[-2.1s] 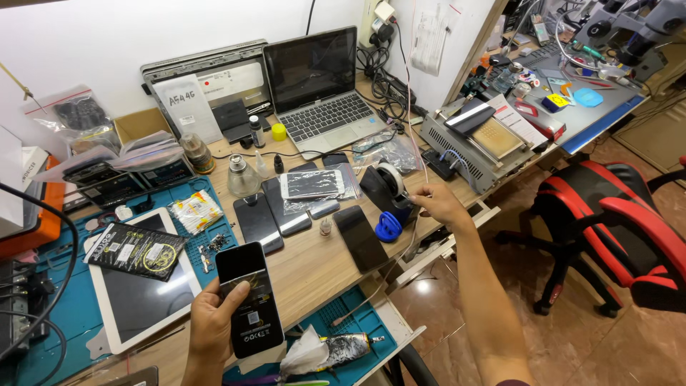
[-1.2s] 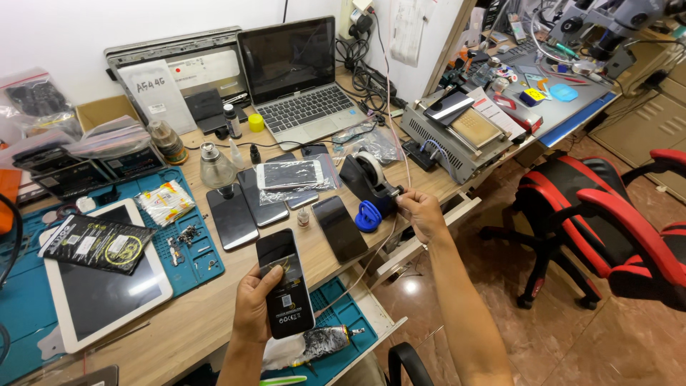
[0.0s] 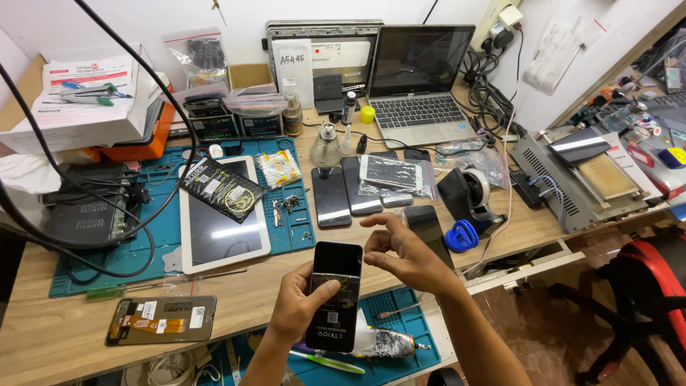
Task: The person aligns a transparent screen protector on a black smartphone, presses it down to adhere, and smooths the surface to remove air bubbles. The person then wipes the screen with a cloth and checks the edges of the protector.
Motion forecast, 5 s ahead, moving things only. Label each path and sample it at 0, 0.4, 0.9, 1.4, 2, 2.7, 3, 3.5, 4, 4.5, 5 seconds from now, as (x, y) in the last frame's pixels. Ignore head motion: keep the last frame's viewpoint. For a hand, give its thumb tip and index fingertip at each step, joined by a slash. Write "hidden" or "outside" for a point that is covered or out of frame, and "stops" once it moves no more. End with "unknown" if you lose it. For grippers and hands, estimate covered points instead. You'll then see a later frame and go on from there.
black smartphone with printed screen film: (334, 297) (332, 296) (333, 294) (330, 300) (341, 322) (337, 313) (341, 314) (341, 319) (335, 338) (324, 345) (325, 349)
left hand: (338, 284)/(341, 267) (336, 284)/(338, 268) (338, 284)/(339, 265) (332, 288)/(336, 268) (340, 308)/(354, 297) (341, 305)/(348, 290) (347, 306)/(354, 292) (346, 309)/(352, 294) (353, 334)/(355, 327) (343, 344)/(344, 335) (342, 345)/(346, 335)
right hand: (365, 259)/(360, 226) (359, 259)/(354, 226) (355, 259)/(355, 238) (361, 261)/(353, 258) (355, 284)/(342, 231) (496, 214)/(491, 217) (499, 208)/(500, 212) (492, 231)/(491, 234) (450, 285)/(384, 302) (430, 275)/(373, 298) (415, 280)/(360, 307)

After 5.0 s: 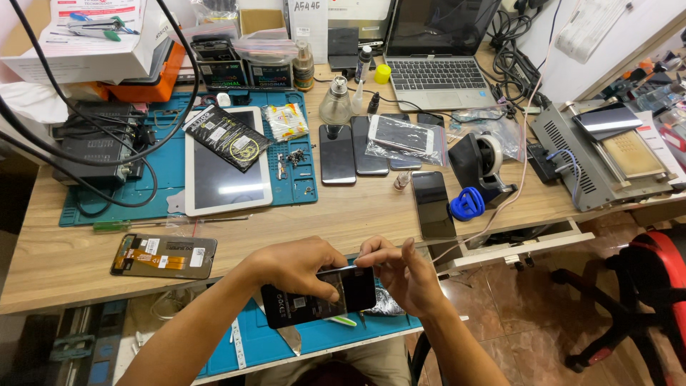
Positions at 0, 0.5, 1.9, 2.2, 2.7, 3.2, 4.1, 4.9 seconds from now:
black smartphone with printed screen film: (319, 296) (319, 296) (317, 267) (313, 258) (320, 238) (316, 228) (318, 225) (331, 218)
left hand: (337, 294)/(342, 286) (336, 294)/(340, 285) (324, 269)/(331, 266) (331, 250)/(333, 258) (324, 224)/(325, 211) (316, 215)/(313, 202) (316, 212)/(311, 196) (330, 212)/(323, 198)
right hand: (415, 237)/(358, 260) (386, 245)/(356, 256) (354, 248)/(354, 226) (359, 246)/(377, 188) (361, 246)/(360, 217) (395, 228)/(396, 214) (510, 177)/(509, 182) (414, 242)/(410, 236)

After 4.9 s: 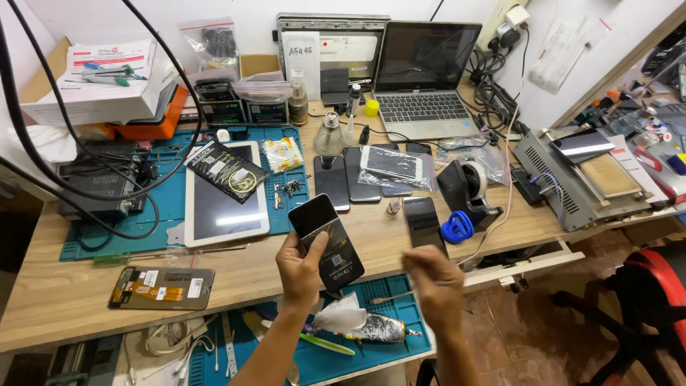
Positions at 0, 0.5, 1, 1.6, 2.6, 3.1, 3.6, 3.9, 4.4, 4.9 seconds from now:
black smartphone with printed screen film: (326, 242) (322, 248) (317, 251) (303, 241) (323, 254) (322, 249) (321, 248) (322, 250) (321, 253) (325, 257)
left hand: (324, 236)/(317, 223) (321, 245)/(316, 237) (315, 250)/(313, 249) (296, 245)/(286, 230) (332, 253)/(328, 242) (327, 255)/(319, 245) (325, 256)/(317, 246) (326, 258)/(319, 249) (327, 257)/(322, 252) (329, 261)/(326, 254)
right hand: (406, 263)/(402, 257) (335, 255)/(347, 242) (323, 252)/(347, 240) (328, 260)/(357, 231) (379, 249)/(378, 237) (348, 262)/(347, 258) (347, 252)/(346, 263) (343, 259)/(345, 241) (338, 270)/(331, 263) (336, 276)/(329, 269)

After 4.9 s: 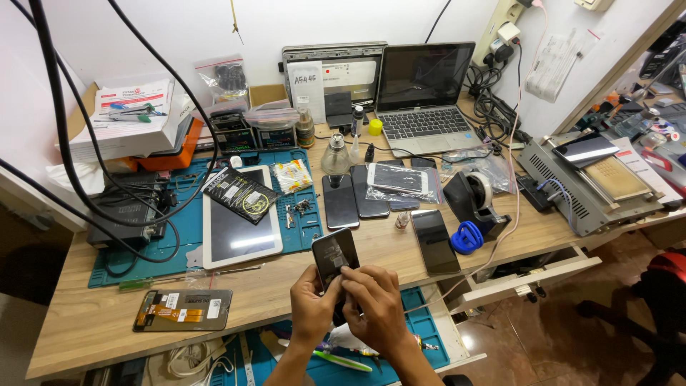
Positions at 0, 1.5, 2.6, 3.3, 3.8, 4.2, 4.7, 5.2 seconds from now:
black smartphone with printed screen film: (340, 273) (352, 281) (343, 229) (337, 232) (335, 242) (328, 245) (324, 240) (328, 244)
left hand: (343, 277)/(340, 270) (349, 267)/(355, 261) (340, 216)/(347, 213) (337, 225)/(340, 228) (336, 237)/(336, 241) (331, 234)/(342, 237) (326, 229)/(332, 236) (332, 237)/(334, 244)
right hand: (351, 291)/(344, 284) (390, 319)/(374, 262) (365, 194)/(361, 187) (367, 195)/(358, 199) (353, 204)/(371, 215) (369, 185)/(355, 184) (361, 239)/(361, 213) (350, 249)/(350, 205)

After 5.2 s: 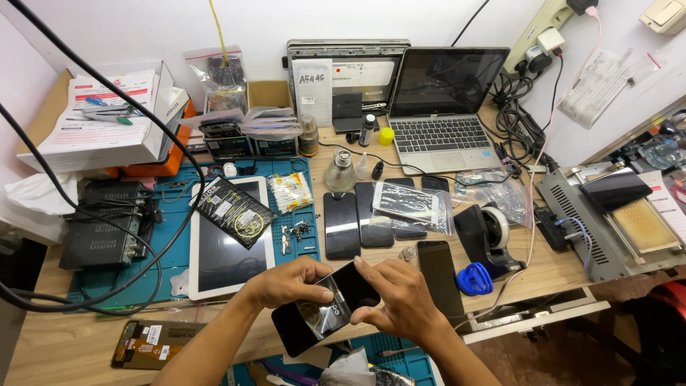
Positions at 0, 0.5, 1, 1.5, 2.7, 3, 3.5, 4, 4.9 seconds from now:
black smartphone with printed screen film: (327, 307) (316, 313) (307, 324) (316, 296) (327, 295) (330, 295) (333, 302) (324, 295) (329, 303)
left hand: (332, 299)/(334, 301) (328, 309)/(336, 306) (323, 322)/(327, 320) (326, 284)/(333, 284) (328, 277)/(334, 275) (330, 280)/(337, 274) (332, 289)/(338, 284) (320, 278)/(327, 276) (332, 290)/(333, 298)
right hand: (352, 320)/(354, 259) (383, 287)/(364, 268) (364, 351)/(343, 300) (410, 241)/(412, 244) (376, 256)/(366, 253) (364, 267)/(360, 241) (360, 261)/(357, 245) (397, 234)/(390, 256) (311, 272)/(331, 252)

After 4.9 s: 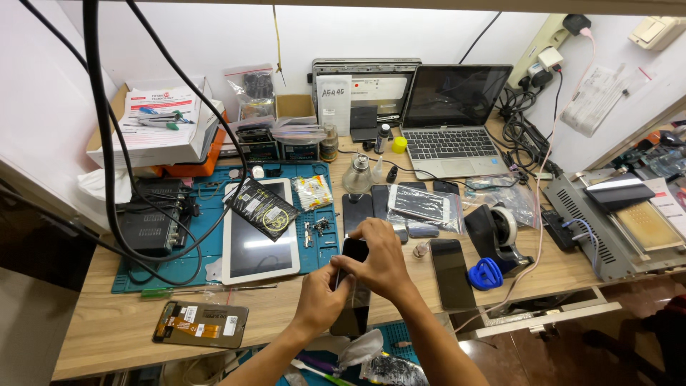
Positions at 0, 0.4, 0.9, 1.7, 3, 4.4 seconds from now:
black smartphone with printed screen film: (350, 287) (352, 291) (349, 283) (392, 265) (378, 217) (372, 209)
left hand: (353, 276)/(354, 283) (356, 281)/(348, 293) (349, 268)/(353, 266) (392, 252)/(396, 250) (380, 204)/(386, 204) (373, 200)/(375, 202)
right hand: (335, 258)/(353, 241) (353, 228)/(360, 237) (394, 228)/(391, 229) (531, 253)/(521, 253) (490, 229)/(493, 217) (397, 185)/(396, 177)

